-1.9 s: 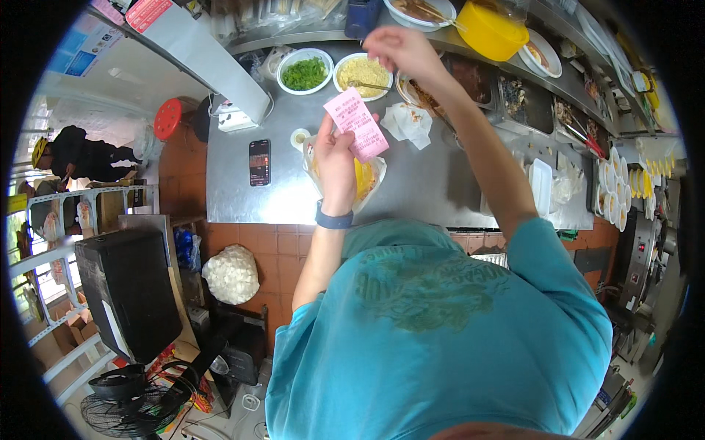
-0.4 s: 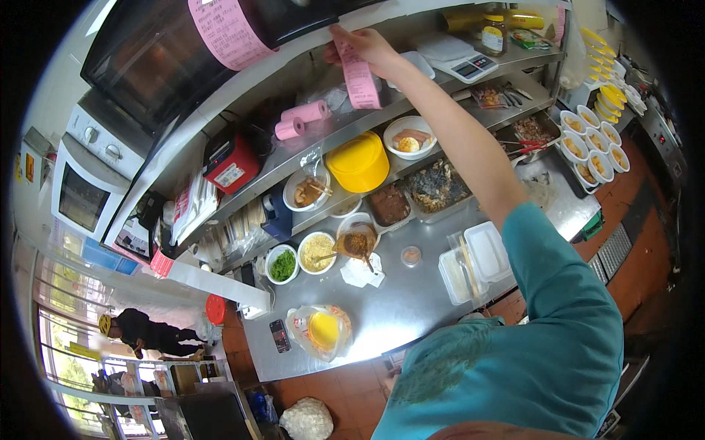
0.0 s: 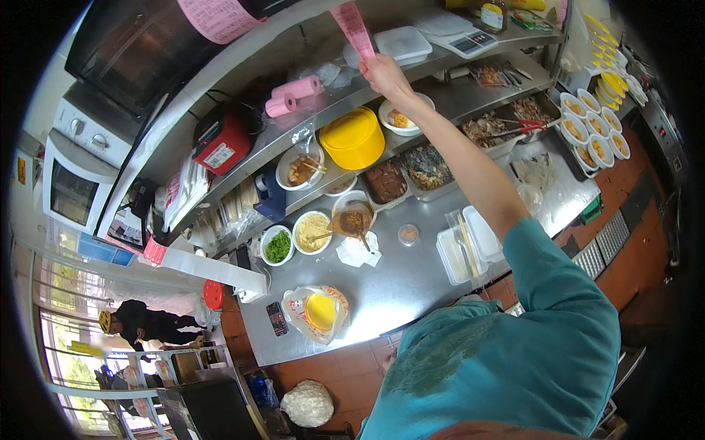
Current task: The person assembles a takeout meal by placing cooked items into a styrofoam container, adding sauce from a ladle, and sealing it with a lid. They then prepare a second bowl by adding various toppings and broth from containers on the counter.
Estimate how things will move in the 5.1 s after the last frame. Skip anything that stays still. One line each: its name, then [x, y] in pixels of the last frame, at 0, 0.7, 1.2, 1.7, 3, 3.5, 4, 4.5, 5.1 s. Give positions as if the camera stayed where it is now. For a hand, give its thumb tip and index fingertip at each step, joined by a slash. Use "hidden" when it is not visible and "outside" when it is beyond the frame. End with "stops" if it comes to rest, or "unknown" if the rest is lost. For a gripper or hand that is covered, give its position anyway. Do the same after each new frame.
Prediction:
pink order ticket: [355, 30] [347, 53] [347, 53] [347, 53] [347, 53] [347, 53] hidden hidden hidden
white rectangular takeout container: [485, 232] [484, 230] [436, 267] [429, 260] [417, 159] [430, 193] [486, 244] [540, 396] outside
red-handled metal tongs: [522, 129] [522, 129] [522, 129] [497, 138] [457, 104] [504, 135] [529, 152] hidden hidden
fried egg: [400, 120] [400, 120] [400, 120] [400, 120] [407, 112] [427, 198] [470, 244] [535, 386] outside
left hand: [393, 349]/[394, 347] [394, 345]/[396, 342] [441, 274]/[434, 263] [427, 270]/[426, 262] [419, 172]/[419, 162] [432, 215]/[436, 201] [473, 271]/[481, 259] [526, 395]/[535, 395] outside
right hand: [359, 59]/[359, 75] [502, 240]/[510, 237] [484, 248]/[485, 243] [516, 141]/[514, 128] [484, 114]/[492, 122] [503, 149]/[515, 149] [525, 306]/[525, 303] outside unknown

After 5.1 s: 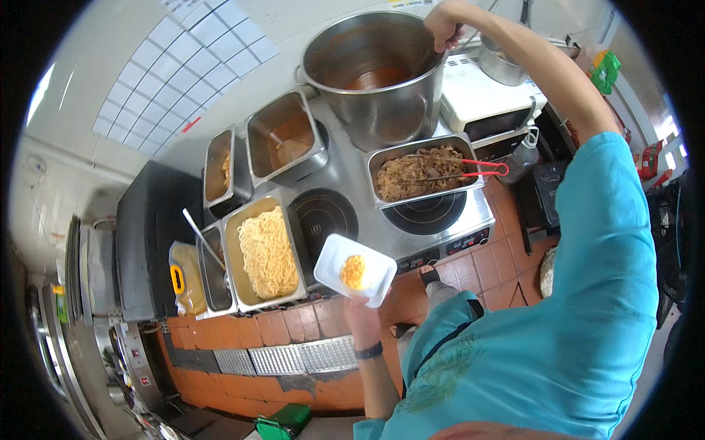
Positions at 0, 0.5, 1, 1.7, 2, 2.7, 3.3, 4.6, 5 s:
white rectangular takeout container: [355, 271] [358, 171] [352, 143] [355, 141] [355, 136] [364, 150] [359, 138] [342, 268] [333, 367]
fried egg: [355, 272] [356, 177] [350, 147] [357, 142] [356, 138] [363, 154] [359, 139] [350, 268] [337, 362]
long steel ladle: [432, 55] [432, 52] [434, 40] [458, 86] [446, 64] [412, 58] [450, 34] hidden hidden
left hand: [366, 298]/[356, 272] [365, 200]/[360, 176] [359, 164]/[353, 141] [350, 157]/[351, 135] [354, 157]/[351, 132] [367, 175]/[363, 150] [362, 161]/[356, 134] [359, 290]/[349, 259] [359, 363]/[329, 347]
right hand: [440, 54]/[450, 48] [486, 35]/[489, 27] [545, 43]/[543, 30] [592, 117]/[583, 87] [573, 95]/[566, 70] [463, 40]/[462, 37] [562, 51]/[558, 37] [461, 27]/[449, 16] [348, 150]/[334, 139]

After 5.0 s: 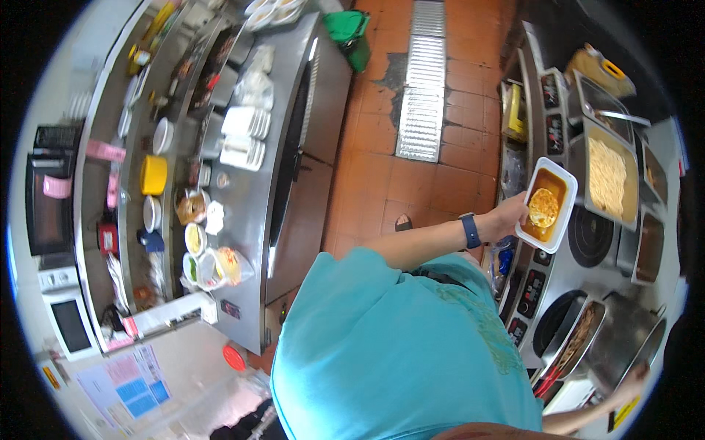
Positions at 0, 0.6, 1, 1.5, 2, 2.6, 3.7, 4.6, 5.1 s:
white rectangular takeout container: [546, 205] [328, 151] [263, 198] [255, 216] [250, 217] [250, 217] [250, 217] [259, 212] [258, 211]
fried egg: [543, 207] [330, 153] [266, 198] [257, 217] [256, 218] [256, 218] hidden hidden hidden
clear plastic container cover: hidden hidden hidden hidden hidden hidden [208, 179] [256, 214] [255, 213]
left hand: [525, 223]/[543, 197] [334, 176]/[334, 153] [276, 246]/[285, 243] [330, 271]/[336, 271] [317, 255]/[323, 256] [321, 241]/[329, 243] [213, 208]/[211, 212] [258, 227]/[260, 229] [248, 225]/[251, 225]
right hand: [641, 333]/[647, 326] [371, 159]/[373, 159] [287, 184]/[286, 184] [269, 203]/[272, 203] [134, 95]/[132, 95] [135, 88]/[135, 89] [201, 147]/[200, 146] [262, 226]/[240, 207] [265, 223]/[241, 206]

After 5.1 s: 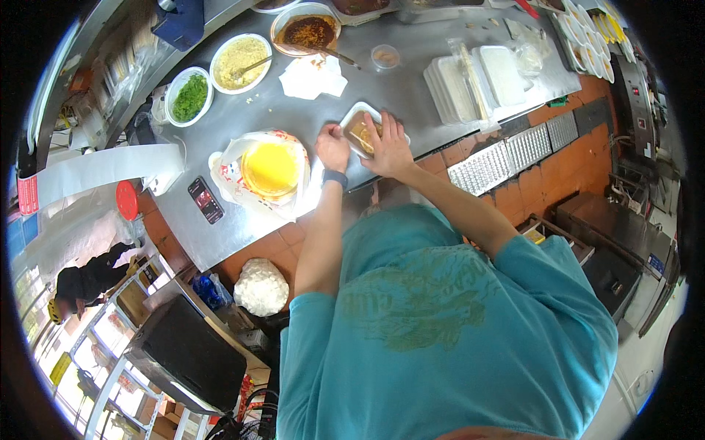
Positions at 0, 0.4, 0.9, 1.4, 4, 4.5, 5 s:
white rectangular takeout container: [369, 132] [370, 134] [370, 137] [472, 55] hidden hidden hidden
clear plastic container cover: [366, 133] [367, 136] [372, 137] [477, 53] hidden hidden hidden
round takeout bowl with yellow lid: [270, 168] [270, 168] [270, 168] hidden [274, 155] [279, 152] [285, 152]
white plastic bag with red print: [260, 174] [260, 174] [260, 174] [260, 174] [257, 192] [260, 185] [270, 174]
left hand: [336, 128]/[336, 128] [344, 136]/[338, 133] [370, 131]/[356, 105] unknown
right hand: [366, 158]/[370, 113] [369, 161]/[370, 116] [378, 168]/[372, 128] [490, 106]/[477, 39] [272, 178]/[274, 166] [287, 177]/[290, 170] [296, 165]/[306, 153]

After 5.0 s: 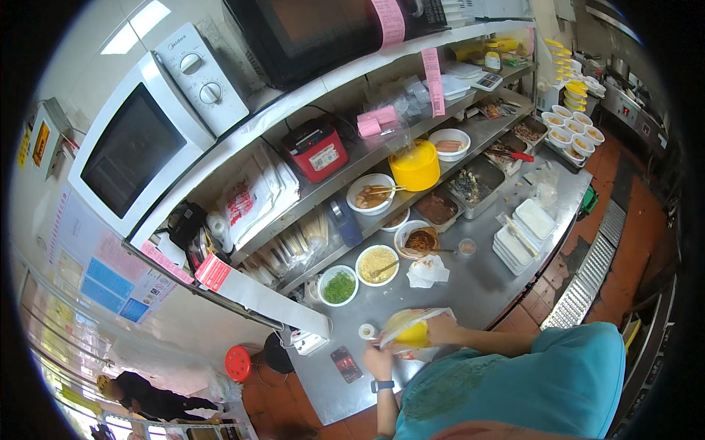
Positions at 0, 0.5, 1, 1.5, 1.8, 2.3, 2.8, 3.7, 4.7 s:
round takeout bowl with yellow lid: [411, 331] [414, 333] [442, 329] [460, 313] [478, 290] [500, 246] [276, 210] hidden hidden
white plastic bag with red print: [408, 335] [413, 338] [423, 335] [440, 326] [425, 322] [417, 321] stops
white microwave door: [134, 151] [134, 151] [134, 151] [134, 151] [134, 151] [134, 151] [77, 210] [125, 160] [141, 142]
left hand: [386, 341]/[377, 342] [399, 336]/[397, 339] [407, 317]/[416, 319] [414, 318]/[419, 318] [384, 327]/[390, 329] [222, 140]/[183, 139] [86, 231]/[72, 233] [188, 132]/[176, 124] [414, 328]/[419, 329]
right hand: [423, 335]/[428, 328] [422, 334]/[421, 327] [444, 327]/[439, 323] [461, 313]/[454, 308] [495, 292]/[485, 291] [525, 245]/[510, 239] [304, 178]/[283, 180] [411, 303]/[416, 307] [494, 364]/[495, 366]

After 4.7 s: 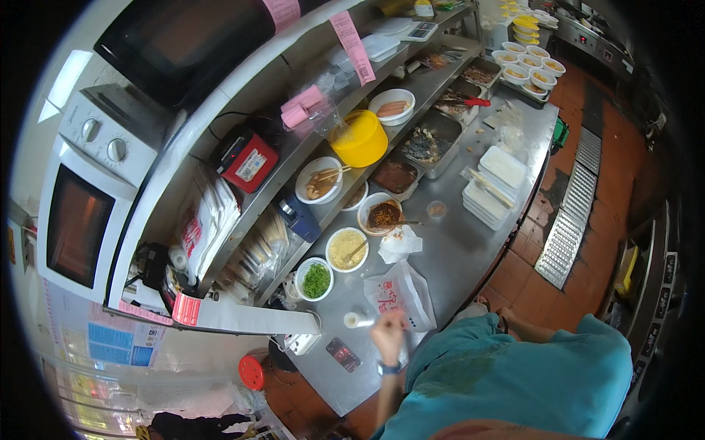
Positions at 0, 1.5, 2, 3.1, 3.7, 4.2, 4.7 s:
white bowl of fried tofu pieces: hidden [555, 64] [555, 64] [546, 67] [516, 148] [513, 156] [509, 135]
left hand: [395, 312]/[400, 311] [570, 185]/[574, 189] [570, 133]/[572, 140] [532, 107]/[533, 110] [510, 154]/[501, 157] [508, 164]/[499, 170] [503, 143]/[497, 147]
right hand: [493, 318]/[496, 319] [578, 260]/[577, 262] [589, 185]/[587, 187] [561, 72]/[558, 72] [496, 108]/[488, 93] [480, 89]/[479, 84] [472, 104]/[480, 102]

